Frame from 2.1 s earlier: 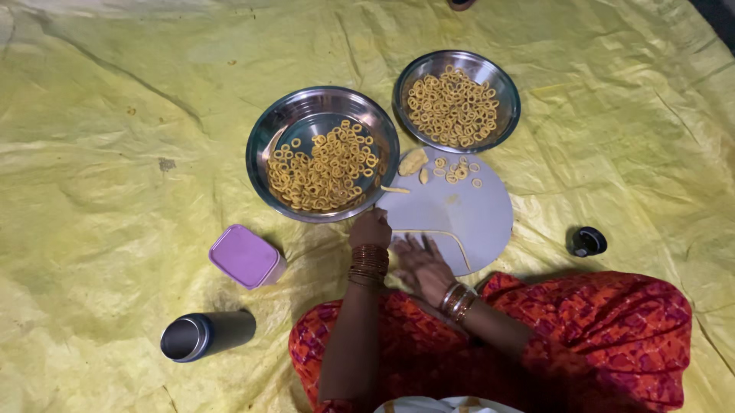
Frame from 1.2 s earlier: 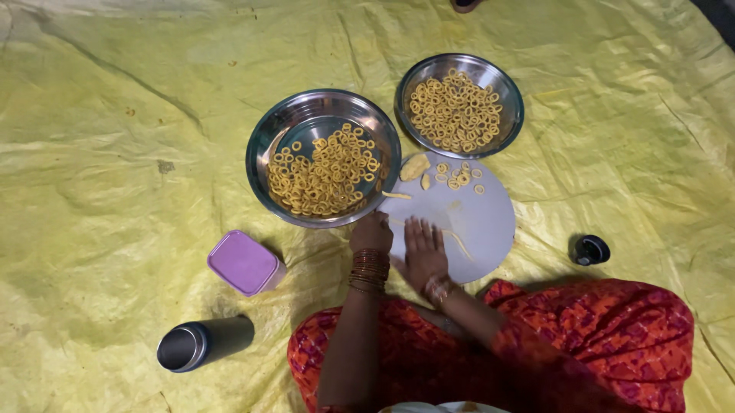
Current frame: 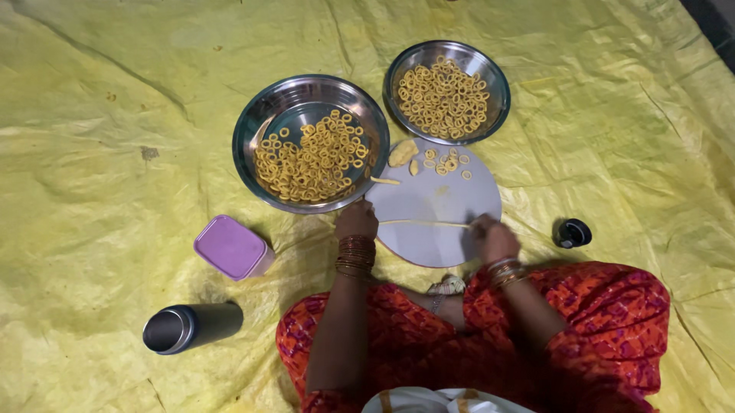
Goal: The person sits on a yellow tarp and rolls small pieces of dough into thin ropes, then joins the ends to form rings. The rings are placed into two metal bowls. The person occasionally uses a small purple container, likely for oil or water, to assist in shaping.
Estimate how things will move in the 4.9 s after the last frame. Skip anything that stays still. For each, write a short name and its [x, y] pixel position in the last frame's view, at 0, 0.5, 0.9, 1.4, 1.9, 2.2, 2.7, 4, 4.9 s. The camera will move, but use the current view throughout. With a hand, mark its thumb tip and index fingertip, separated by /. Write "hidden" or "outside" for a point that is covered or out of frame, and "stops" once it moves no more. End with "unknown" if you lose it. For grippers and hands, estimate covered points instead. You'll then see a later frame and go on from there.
long thin dough rope: [424, 223] [433, 231] [428, 239] [430, 236] [430, 230] [429, 241] [431, 245] [441, 242] [439, 240]
left hand: [372, 211]/[370, 211] [373, 209]/[371, 207] [374, 207]/[374, 208] [373, 210]/[373, 207] [372, 211]/[373, 210] [372, 211]/[373, 207] [366, 217]/[372, 207] [440, 229]/[439, 216] [428, 225]/[429, 220]
right hand: [477, 228]/[475, 228] [391, 257]/[404, 220] [380, 263]/[391, 222] [381, 249]/[394, 209] [380, 228]/[399, 192] [377, 250]/[390, 213] [380, 267]/[385, 234] [439, 263]/[434, 246] [443, 250]/[437, 240]

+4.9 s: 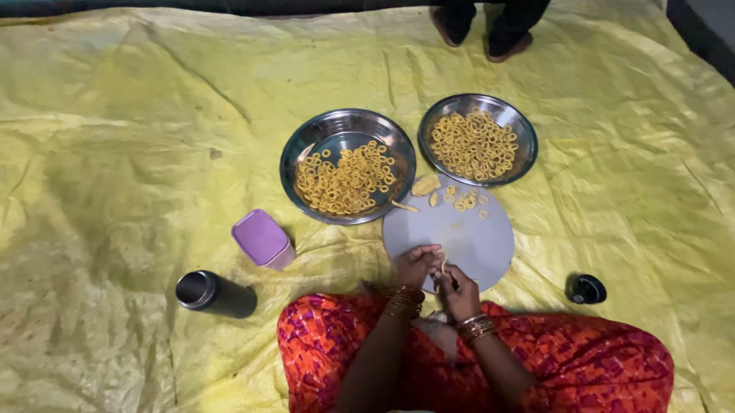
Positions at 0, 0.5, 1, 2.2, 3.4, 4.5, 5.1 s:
long thin dough rope: [442, 267] [442, 269] [450, 273] [446, 274] [444, 269] [447, 255] [439, 282]
left hand: [435, 253]/[437, 248] [434, 264]/[434, 252] [433, 256]/[435, 248] [441, 273]/[451, 264] [443, 269]/[447, 257] [409, 251]/[402, 241] [439, 209]/[439, 201]
right hand: [442, 275]/[439, 267] [443, 278]/[442, 267] [450, 277]/[445, 273] [449, 277]/[444, 277] [446, 272]/[447, 285] [449, 252]/[448, 247] [452, 260]/[449, 255]

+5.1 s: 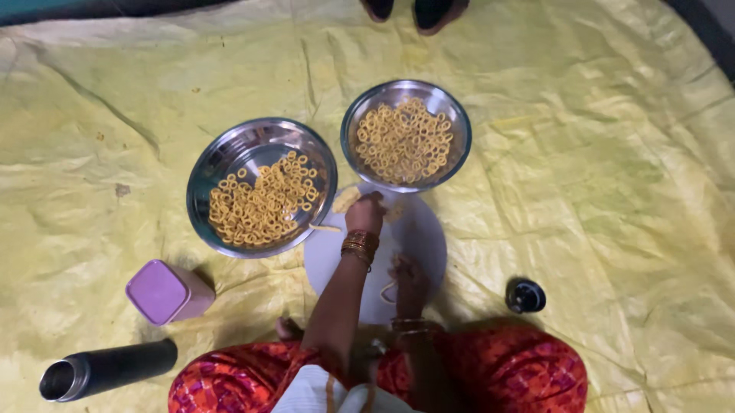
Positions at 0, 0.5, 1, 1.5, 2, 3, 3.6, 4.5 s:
long thin dough rope: [387, 289] [363, 283] [360, 310] [367, 289] [356, 271] [366, 275] [371, 276] [386, 265]
left hand: [383, 209]/[382, 200] [363, 280]/[362, 273] [348, 300]/[359, 298] [351, 271]/[358, 261] [332, 260]/[337, 248] [350, 276]/[352, 255] [351, 275]/[356, 253] [358, 248]/[350, 226]
right hand: [400, 264]/[397, 257] [361, 287]/[365, 278] [363, 314]/[361, 306] [366, 308]/[368, 295] [370, 287]/[365, 272] [381, 272]/[372, 273] [377, 275]/[372, 273] [388, 266]/[390, 263]

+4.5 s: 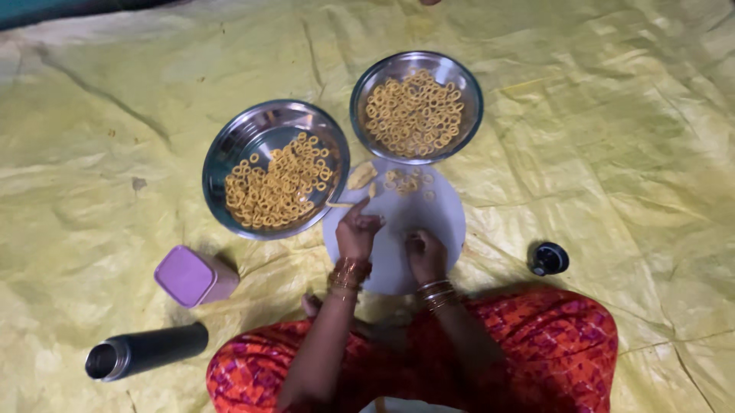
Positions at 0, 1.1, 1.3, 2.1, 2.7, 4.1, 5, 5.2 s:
long thin dough rope: [408, 237] [389, 248] [390, 246] [389, 240] [389, 244] hidden hidden hidden
left hand: [379, 222]/[369, 200] [381, 254]/[384, 250] [371, 250]/[377, 238] [382, 236]/[386, 221] [373, 243]/[391, 227] [372, 212]/[367, 199] [350, 201]/[348, 193] [323, 223]/[322, 220]
right hand: [410, 238]/[411, 236] [394, 246]/[390, 242] [396, 249]/[391, 240] [400, 242]/[393, 238] [395, 243]/[392, 247] [398, 241]/[395, 235] [398, 237]/[397, 232] [405, 242]/[403, 235]

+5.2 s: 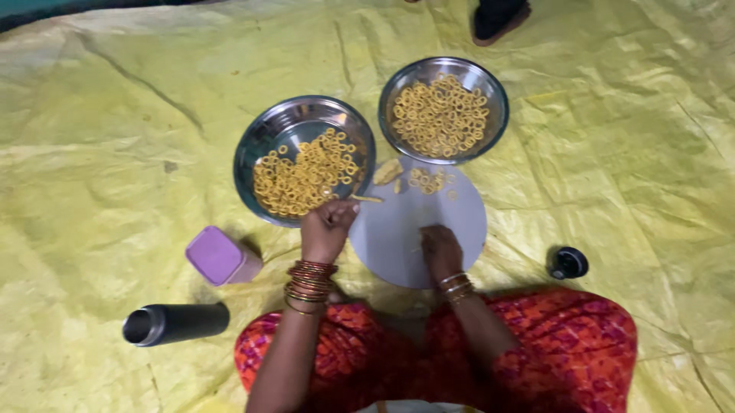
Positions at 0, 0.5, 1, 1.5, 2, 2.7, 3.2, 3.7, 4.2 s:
short thick dough rope: [366, 198] [366, 198] [402, 219] [435, 263] [436, 263] [428, 244] [422, 234] [419, 225] hidden
left hand: [354, 211]/[352, 209] [350, 219]/[348, 219] [378, 270]/[373, 267] [432, 311]/[428, 306] [460, 343]/[431, 303] [436, 305]/[429, 294] [384, 239]/[381, 232] [374, 227]/[375, 219] [370, 227]/[371, 218]
right hand: [425, 239]/[423, 232] [370, 217]/[371, 206] [406, 224]/[403, 216] [433, 270]/[425, 250] [434, 267]/[432, 260] [425, 274]/[422, 241] [390, 247]/[421, 210] [389, 226]/[421, 196] [382, 240]/[404, 204]

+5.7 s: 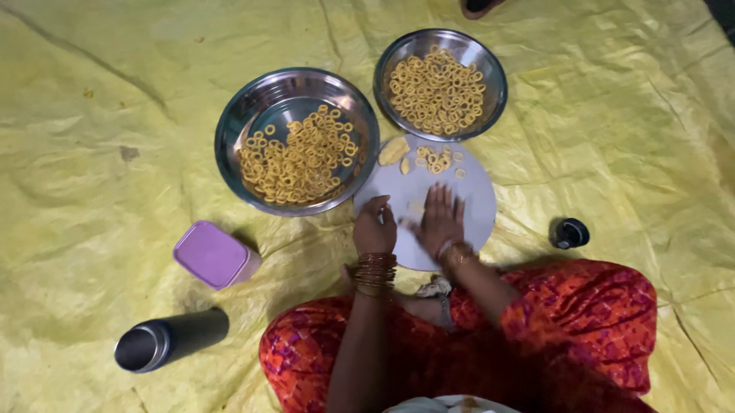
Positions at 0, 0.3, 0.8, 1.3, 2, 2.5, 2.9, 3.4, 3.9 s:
short thick dough rope: [427, 206] [428, 222] [428, 228] [431, 228] [431, 207] [420, 207] stops
left hand: [387, 207]/[386, 197] [388, 207]/[388, 199] [388, 208]/[389, 200] [391, 210]/[393, 202] [394, 211]/[397, 204] [393, 212]/[395, 206] [339, 209]/[324, 209] [237, 256]/[230, 259] [238, 262]/[231, 265]
right hand: [403, 218]/[434, 186] [406, 242]/[429, 204] [407, 252]/[432, 216] [412, 247]/[441, 214] [415, 212]/[445, 184] [406, 217]/[433, 186] [413, 218]/[428, 186] [418, 214]/[429, 190] [418, 213]/[428, 189]

